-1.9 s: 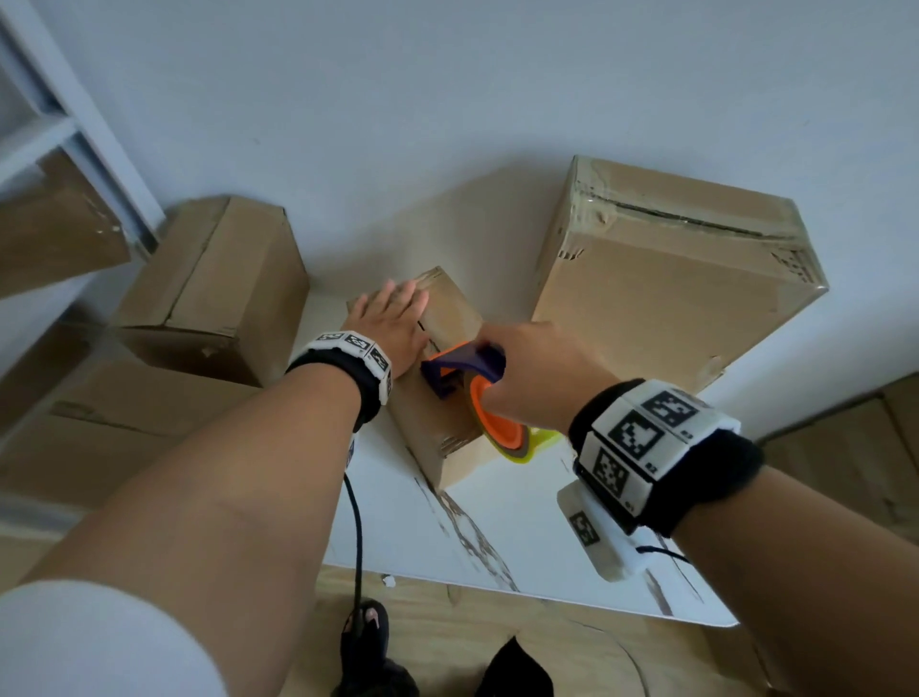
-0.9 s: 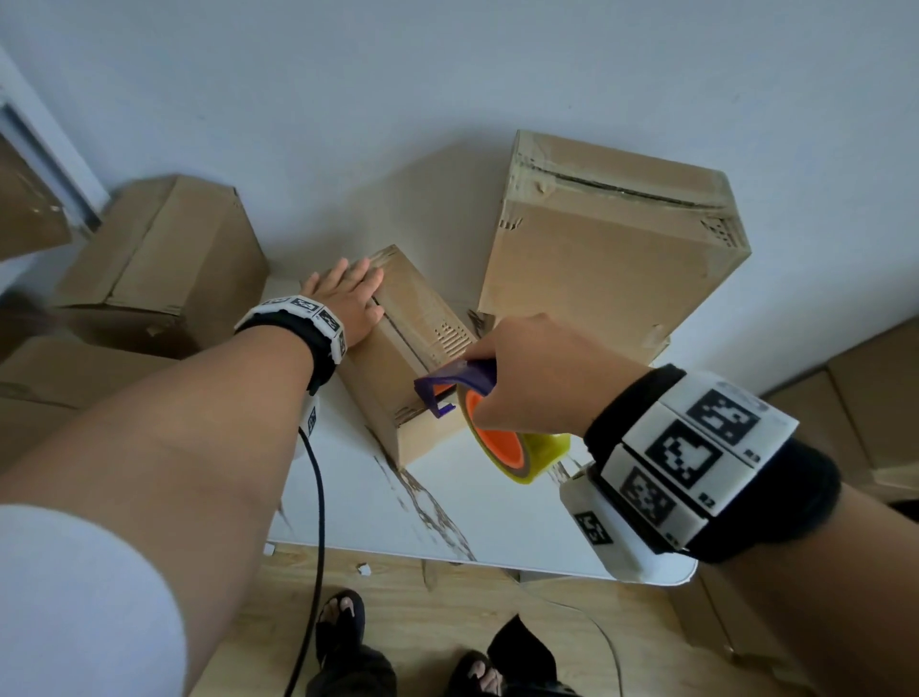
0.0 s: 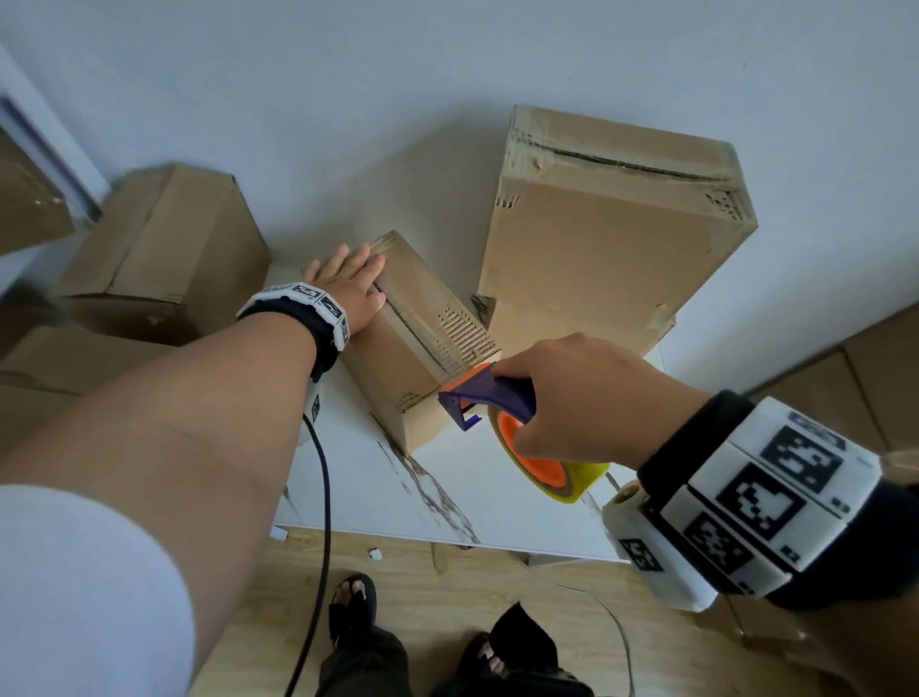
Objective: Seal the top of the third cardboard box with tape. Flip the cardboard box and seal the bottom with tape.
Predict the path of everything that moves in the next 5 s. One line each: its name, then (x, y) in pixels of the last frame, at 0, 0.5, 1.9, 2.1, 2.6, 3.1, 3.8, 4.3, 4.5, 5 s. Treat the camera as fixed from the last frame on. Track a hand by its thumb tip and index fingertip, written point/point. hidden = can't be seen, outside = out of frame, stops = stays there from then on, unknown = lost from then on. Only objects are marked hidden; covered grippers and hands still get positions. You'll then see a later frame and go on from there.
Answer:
small cardboard box: (408, 342) (407, 341) (412, 357) (406, 363) (387, 363) (391, 364) (408, 367) (417, 372) (419, 374) (417, 380)
purple and orange tape dispenser: (523, 428) (509, 411) (484, 389) (484, 389) (484, 389) (484, 389) (484, 389) (527, 398) (516, 388) (531, 394)
left hand: (377, 292)/(378, 255) (378, 293)/(377, 254) (392, 326)/(320, 274) (396, 345)/(329, 300) (372, 332)/(311, 303) (366, 337)/(311, 305) (426, 323)/(402, 282) (428, 345)/(410, 318) stops
right hand: (505, 416)/(492, 394) (483, 382)/(484, 367) (514, 324)/(521, 341) (447, 351)/(514, 340) (476, 339)/(484, 376) (508, 346)/(501, 353) (567, 366)/(557, 373) (565, 430)/(587, 421) (523, 408)/(557, 436) (543, 437)/(559, 436)

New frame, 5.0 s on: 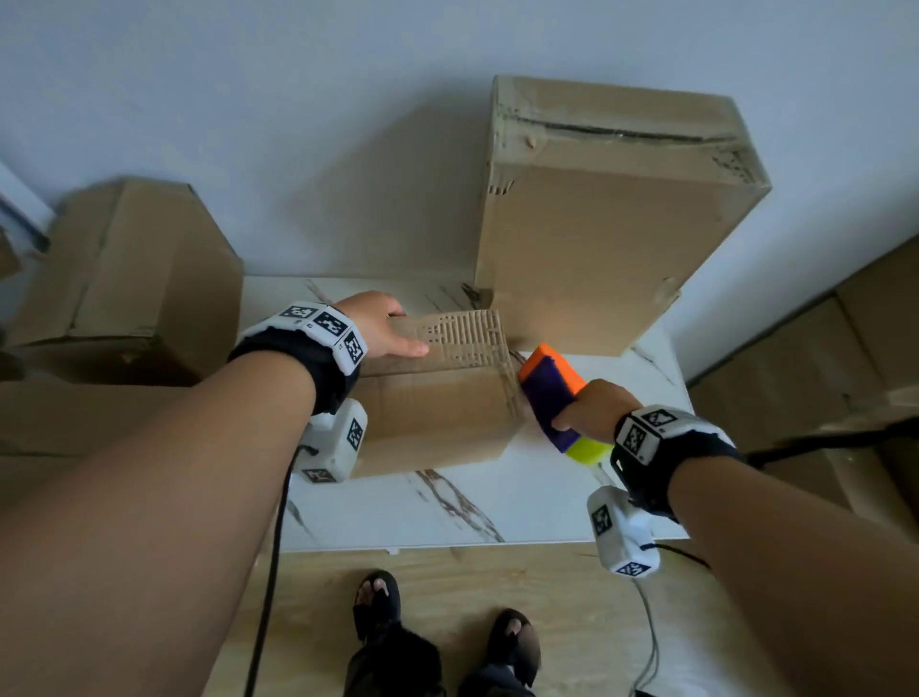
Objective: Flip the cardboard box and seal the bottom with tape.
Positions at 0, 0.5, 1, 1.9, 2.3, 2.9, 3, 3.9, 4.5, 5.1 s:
small cardboard box: (428, 392) (412, 423) stops
purple and orange tape dispenser: (563, 405) hidden hidden hidden hidden hidden (472, 385) hidden (589, 616) hidden
left hand: (432, 346)/(405, 323) (474, 253)/(487, 273) (482, 244)/(513, 253) (466, 286)/(487, 285) (488, 284)/(488, 293) (460, 328)/(458, 327) (448, 326)/(446, 324) (438, 339)/(451, 336) (431, 305)/(439, 302) (455, 321)/(459, 328)
right hand: (559, 426)/(574, 423) (649, 303)/(618, 293) (639, 270)/(588, 257) (543, 315)/(572, 225) (570, 295)/(568, 228) (526, 360)/(511, 293) (523, 362)/(508, 296) (492, 431)/(506, 321) (512, 384)/(509, 287) (472, 438)/(482, 380)

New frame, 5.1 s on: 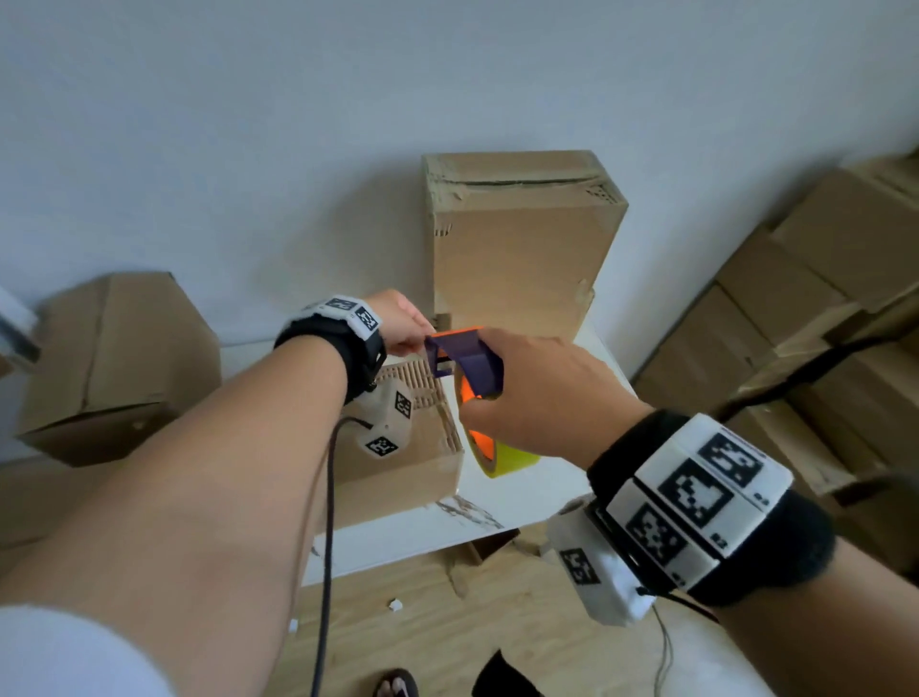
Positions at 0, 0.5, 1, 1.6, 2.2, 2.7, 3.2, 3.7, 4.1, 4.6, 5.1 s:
purple and orange tape dispenser: (478, 395) (435, 415) (439, 417) (436, 408) (426, 367) (450, 376) (509, 401) (546, 425) (552, 438) (536, 408) (548, 402)
left hand: (426, 340)/(431, 343) (438, 349)/(433, 349) (439, 354)/(435, 354) (439, 356)/(439, 346) (419, 347)/(419, 346) stops
right hand: (463, 397)/(461, 359) (455, 416)/(461, 395) (447, 426)/(450, 389) (450, 418)/(457, 393) (444, 378)/(441, 356) (458, 385)/(464, 374) (498, 407)/(489, 396) (529, 424)/(506, 406) (546, 442)/(515, 422) (515, 385)/(490, 392) (555, 381)/(520, 384)

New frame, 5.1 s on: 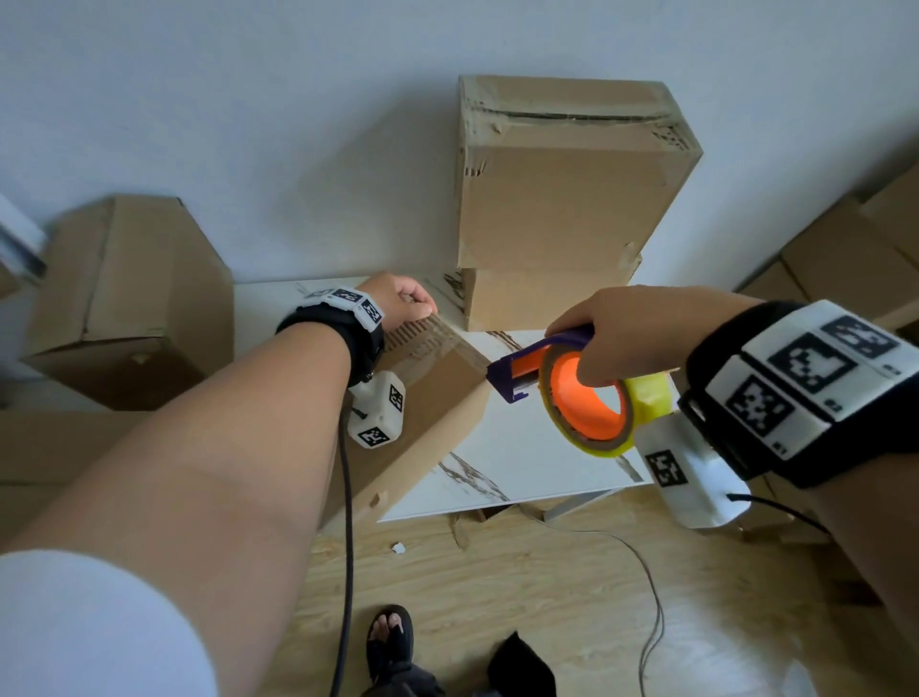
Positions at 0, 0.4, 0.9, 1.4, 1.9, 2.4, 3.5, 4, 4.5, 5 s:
small cardboard box: (408, 410) (420, 405) (398, 406) (389, 414) (390, 419) (385, 368) (377, 347) (377, 362) (353, 388) (353, 388)
purple and orange tape dispenser: (577, 391) (550, 382) (513, 362) (494, 390) (494, 390) (494, 390) (501, 368) (508, 369) (507, 279) (472, 284)
left hand: (430, 306)/(434, 310) (430, 303)/(427, 304) (442, 332)/(446, 322) (446, 331)/(444, 323) (420, 317)/(418, 316) (318, 310)/(313, 314) (378, 330)/(328, 296) (389, 351)/(340, 327) (436, 224)/(447, 243) (446, 228)/(457, 240)
right hand: (585, 359)/(543, 356) (544, 397)/(533, 365) (526, 411)/(505, 361) (459, 337)/(460, 343) (493, 338)/(493, 345) (461, 323)/(480, 356) (494, 399)/(520, 395) (516, 379)/(528, 376) (555, 309)/(563, 310) (531, 314)/(527, 317)

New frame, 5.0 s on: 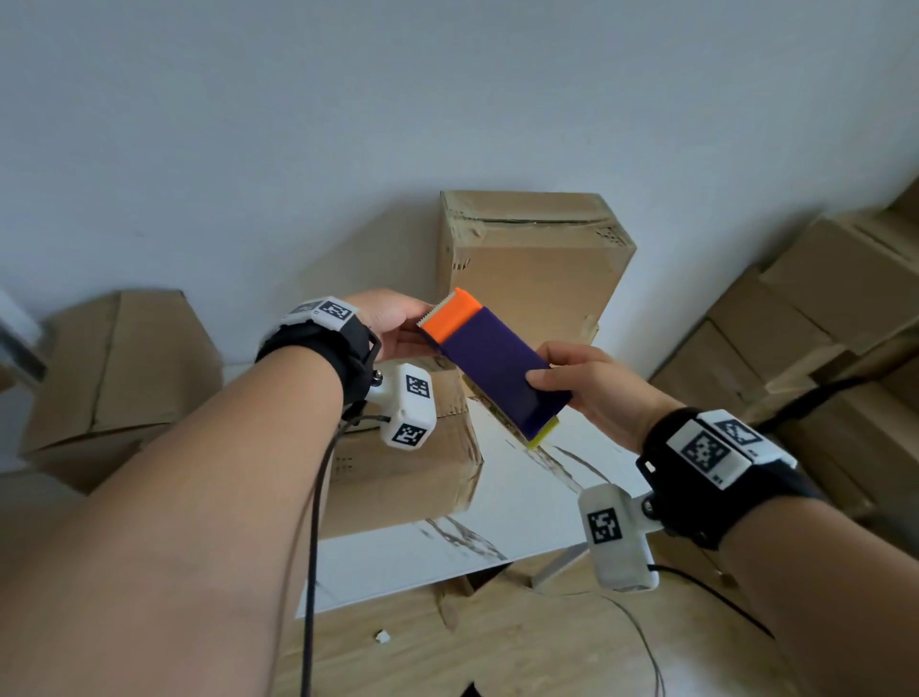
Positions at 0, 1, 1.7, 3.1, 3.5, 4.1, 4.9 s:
small cardboard box: (404, 457) (404, 457) (404, 457) (404, 457) (404, 457) (439, 436) (470, 447)
purple and orange tape dispenser: (497, 366) (501, 372) (464, 395) (521, 432) (519, 433) (513, 423) (544, 406)
left hand: (441, 312)/(450, 321) (427, 353)/(433, 365) (389, 377)/(396, 379) (454, 357)/(447, 359) (450, 374)/(440, 376) (446, 387)/(429, 381) (453, 371)/(466, 377)
right hand: (525, 382)/(519, 384) (523, 365)/(517, 375) (489, 386)/(494, 394) (495, 435)/(489, 421) (486, 431)/(488, 421) (483, 421)/(481, 411) (522, 399)/(502, 385)

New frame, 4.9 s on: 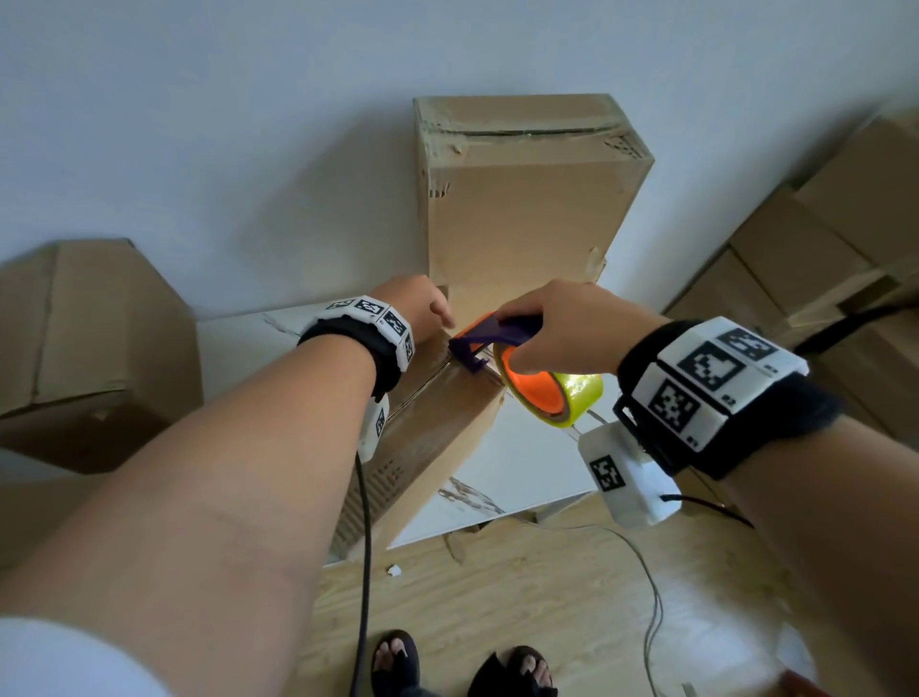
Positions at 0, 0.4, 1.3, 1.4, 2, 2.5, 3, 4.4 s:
small cardboard box: (424, 431) (427, 432) (450, 439) (453, 441) (462, 444) (462, 444) (460, 443) (436, 454)
purple and orange tape dispenser: (528, 366) (527, 367) (570, 383) (581, 391) (600, 422) (565, 382) (566, 371) (532, 403)
left hand: (439, 319)/(454, 325) (444, 326)/(448, 324) (440, 327)/(445, 324) (441, 327)/(445, 326) (441, 328)/(446, 328) (445, 330)/(444, 329) (439, 331)/(438, 329) (416, 337)/(405, 322)
right hand: (512, 351)/(490, 334) (512, 350)/(485, 331) (558, 374)/(526, 362) (569, 380)/(533, 368) (590, 412)/(547, 401) (570, 364)/(539, 354) (559, 347)/(529, 350) (480, 342)/(466, 342)

